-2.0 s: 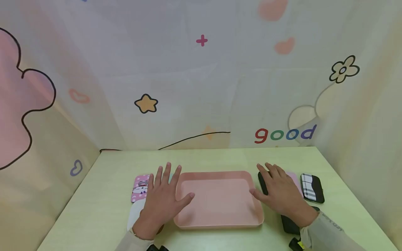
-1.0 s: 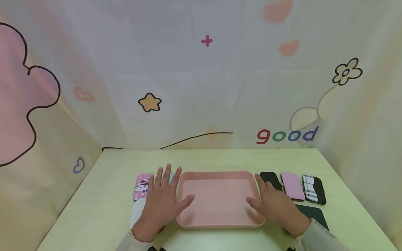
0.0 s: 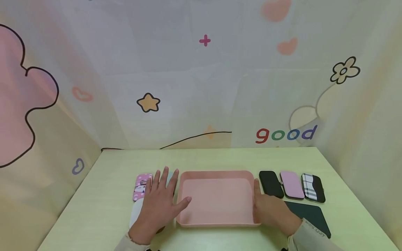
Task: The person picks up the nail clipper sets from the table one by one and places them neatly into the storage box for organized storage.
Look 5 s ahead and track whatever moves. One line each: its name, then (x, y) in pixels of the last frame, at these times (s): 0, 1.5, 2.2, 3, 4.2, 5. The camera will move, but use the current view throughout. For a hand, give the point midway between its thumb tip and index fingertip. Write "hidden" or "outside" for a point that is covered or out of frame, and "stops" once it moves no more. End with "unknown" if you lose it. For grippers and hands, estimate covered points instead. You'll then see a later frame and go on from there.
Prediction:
white square nail clipper case with brown label: (144, 214) (144, 214) (148, 213) (147, 215) (159, 202) (178, 191)
left hand: (186, 180) (159, 210) (160, 210) (160, 211) (170, 196) (186, 188)

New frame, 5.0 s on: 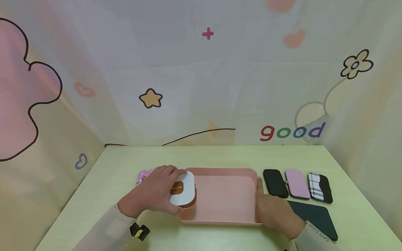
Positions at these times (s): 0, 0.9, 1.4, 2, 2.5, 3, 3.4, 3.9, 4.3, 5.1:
white square nail clipper case with brown label: (178, 188) (194, 181) (197, 181) (198, 185) stops
left hand: (187, 186) (203, 178) (206, 179) (206, 183) (207, 186) (206, 188) (205, 187) (205, 187) (204, 187) (194, 179)

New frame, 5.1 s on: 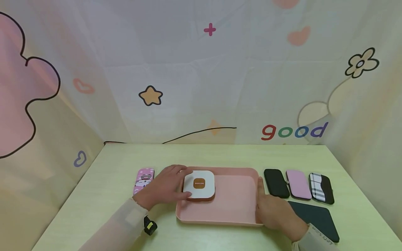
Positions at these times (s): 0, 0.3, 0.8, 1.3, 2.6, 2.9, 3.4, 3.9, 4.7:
mint green nail clipper case: (168, 178) (168, 178) (168, 178) (168, 178) (169, 180) (169, 180) (168, 180) (166, 178) (177, 177)
left hand: (194, 178) (186, 174) (178, 175) (177, 177) (179, 177) (180, 177) (179, 178) (178, 176) (188, 175)

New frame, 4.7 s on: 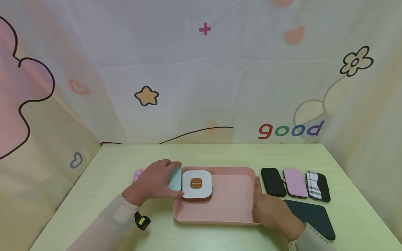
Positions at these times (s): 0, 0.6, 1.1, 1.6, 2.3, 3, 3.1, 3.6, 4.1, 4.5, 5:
mint green nail clipper case: (173, 178) (186, 179) (199, 177) (208, 178) (219, 179) (223, 183) (225, 183) (225, 186) stops
left hand: (185, 175) (197, 176) (208, 174) (217, 175) (228, 175) (231, 180) (231, 181) (232, 182) (232, 184) (232, 185) (231, 188)

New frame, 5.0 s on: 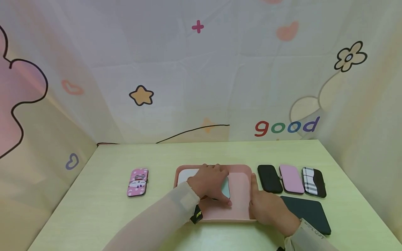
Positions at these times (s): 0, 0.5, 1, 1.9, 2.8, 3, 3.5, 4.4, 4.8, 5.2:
mint green nail clipper case: (222, 186) (222, 186) (222, 186) (232, 186) (242, 185) stops
left hand: (228, 186) (228, 185) (220, 187) (231, 188) (238, 187) (238, 186) (232, 182) (202, 173) (189, 170) (178, 170)

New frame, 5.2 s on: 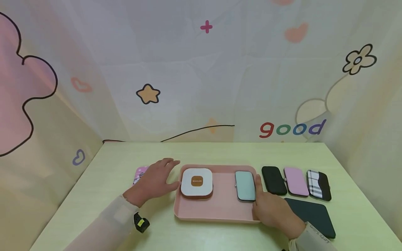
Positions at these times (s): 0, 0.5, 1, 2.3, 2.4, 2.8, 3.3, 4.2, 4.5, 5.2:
pink cartoon-print nail clipper case: (142, 178) (142, 178) (142, 178) (143, 180) (143, 180) (143, 182) (143, 184) (154, 187) (158, 187) (167, 186)
left hand: (182, 169) (168, 171) (158, 172) (156, 177) (156, 178) (156, 180) (157, 181) (167, 185) (170, 185) (178, 183)

